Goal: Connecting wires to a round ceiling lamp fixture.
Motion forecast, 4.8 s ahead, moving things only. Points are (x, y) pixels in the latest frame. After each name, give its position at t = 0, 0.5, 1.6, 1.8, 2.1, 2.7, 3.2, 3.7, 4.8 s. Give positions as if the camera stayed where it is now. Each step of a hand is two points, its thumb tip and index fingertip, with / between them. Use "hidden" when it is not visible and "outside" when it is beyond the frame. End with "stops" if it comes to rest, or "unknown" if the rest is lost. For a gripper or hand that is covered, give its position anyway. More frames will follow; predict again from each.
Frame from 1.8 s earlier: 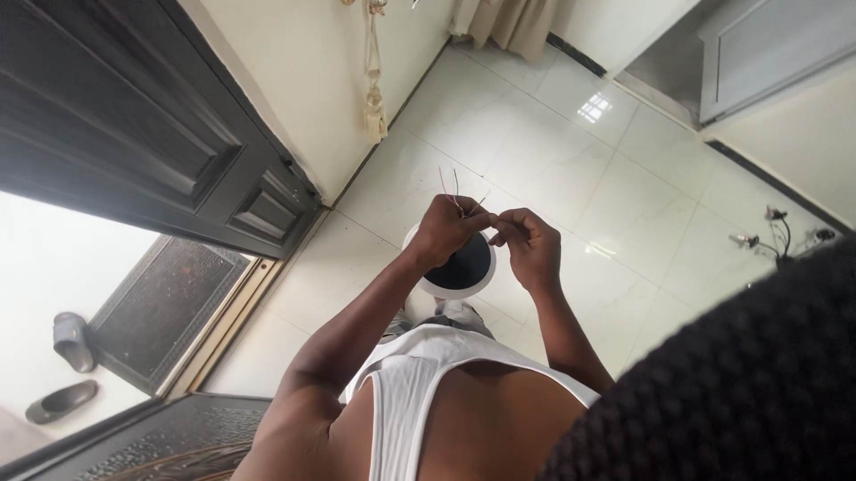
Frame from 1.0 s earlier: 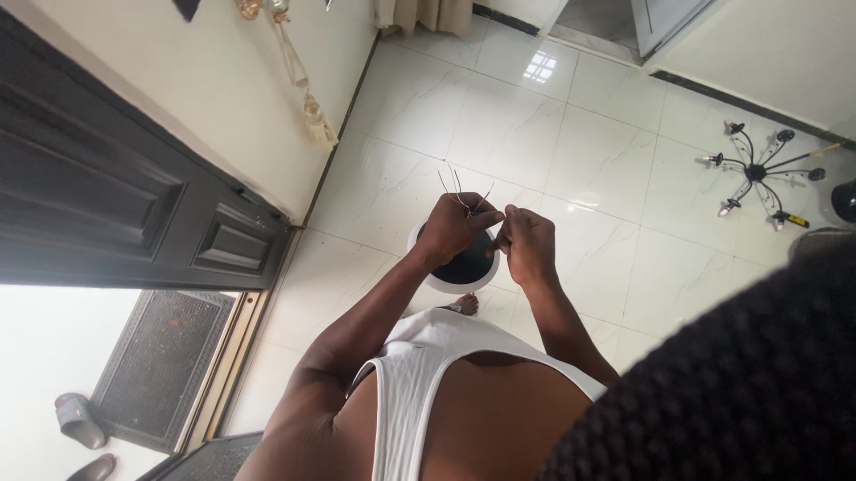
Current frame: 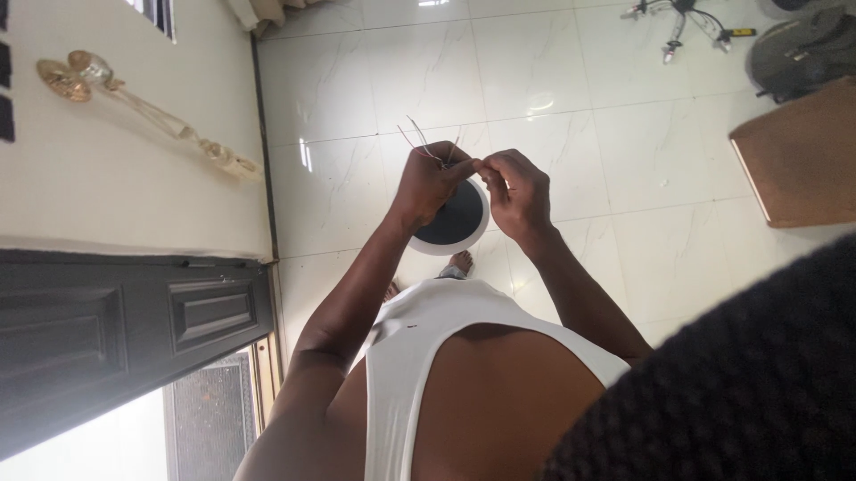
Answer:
round black and white lamp fixture with wires: (448, 214) (452, 198) (454, 187) (443, 181) (434, 184) (457, 179) (464, 183) stops
left hand: (479, 163)/(472, 169) (487, 153)/(480, 156) (485, 144)/(481, 137) (490, 144)/(484, 136) (482, 147)/(478, 142) (491, 126)/(490, 132) (486, 124)/(489, 126) (491, 125)/(493, 126) (493, 127)/(492, 130)
right hand: (483, 167)/(484, 166) (501, 140)/(498, 166) (469, 133)/(478, 97) (470, 135)/(468, 114) (475, 141)/(472, 133) (503, 112)/(495, 125) (496, 124)/(496, 113) (499, 126)/(500, 125) (504, 121)/(498, 131)

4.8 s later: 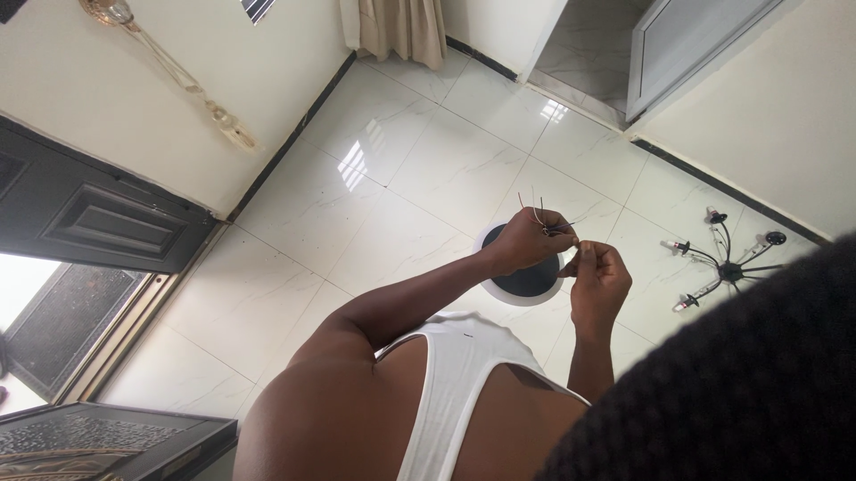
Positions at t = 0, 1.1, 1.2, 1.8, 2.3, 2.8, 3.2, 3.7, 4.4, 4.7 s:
left hand: (575, 243)/(570, 244) (575, 252)/(570, 252) (576, 254)/(572, 254) (576, 249)/(571, 249) (578, 254)/(572, 254) (578, 255)/(569, 257) (577, 259)/(571, 258) (578, 262)/(574, 259) (565, 244)/(562, 245) (569, 246)/(565, 245)
right hand: (587, 244)/(575, 248) (585, 253)/(571, 260) (586, 254)/(573, 266) (576, 258)/(582, 251) (580, 257)/(584, 258) (582, 257)/(572, 263) (587, 263)/(574, 266) (589, 261)/(578, 271) (616, 274)/(601, 274) (595, 270)/(600, 234)

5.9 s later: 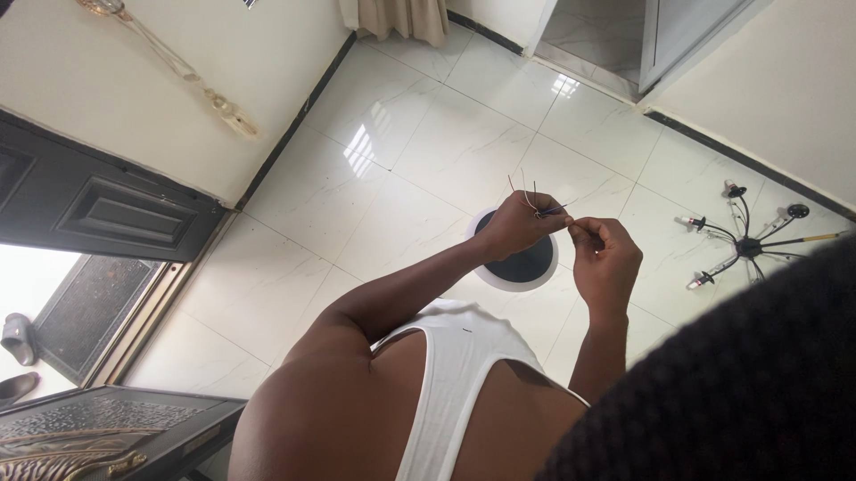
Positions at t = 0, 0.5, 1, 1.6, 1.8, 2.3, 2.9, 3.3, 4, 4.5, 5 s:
left hand: (568, 221)/(563, 222) (568, 225)/(563, 224) (568, 222)/(562, 229) (560, 231)/(559, 229) (561, 235)/(558, 232) (566, 241)/(564, 237) (566, 238)/(565, 237) (565, 239)/(565, 239) (569, 243)/(563, 245) (571, 243)/(564, 245) (564, 252)/(565, 249)
right hand: (570, 225)/(576, 225) (572, 223)/(572, 228) (578, 228)/(574, 231) (575, 232)/(565, 235) (574, 234)/(562, 240) (582, 241)/(569, 247) (586, 242)/(577, 241) (569, 243)/(575, 241) (571, 243)/(574, 245) (581, 246)/(570, 251) (587, 246)/(574, 258)

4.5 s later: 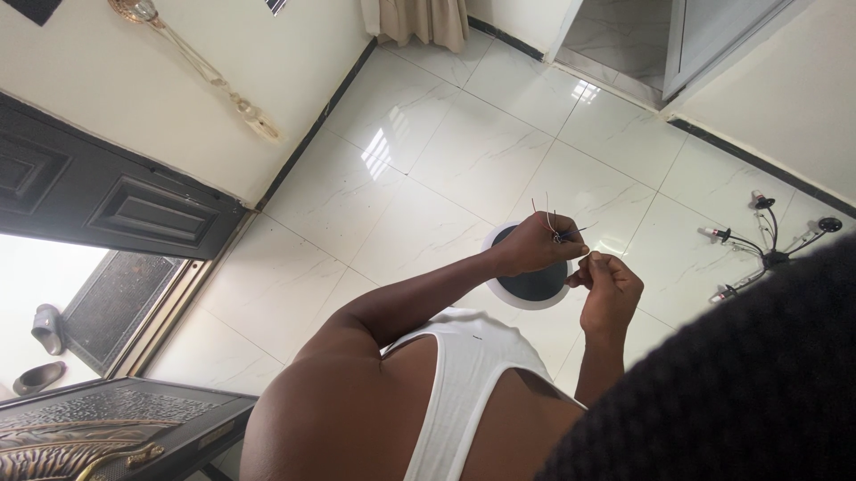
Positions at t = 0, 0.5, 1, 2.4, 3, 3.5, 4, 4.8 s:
round black and white lamp fixture with wires: (528, 273) (528, 277) (530, 272) (528, 275) (531, 278) (528, 275) (531, 275) (560, 267)
left hand: (583, 251)/(576, 254) (576, 261)/(577, 257) (579, 251)/(577, 252) (578, 250)/(576, 250) (581, 258)/(581, 257) (581, 253)/(581, 251) (586, 256)/(584, 255) (601, 234)/(597, 241)
right hand: (593, 255)/(582, 260) (599, 255)/(586, 266) (604, 256)/(593, 269) (586, 257)/(581, 256) (602, 260)/(587, 267) (616, 256)/(605, 269) (588, 258)/(594, 258) (632, 257)/(624, 258)

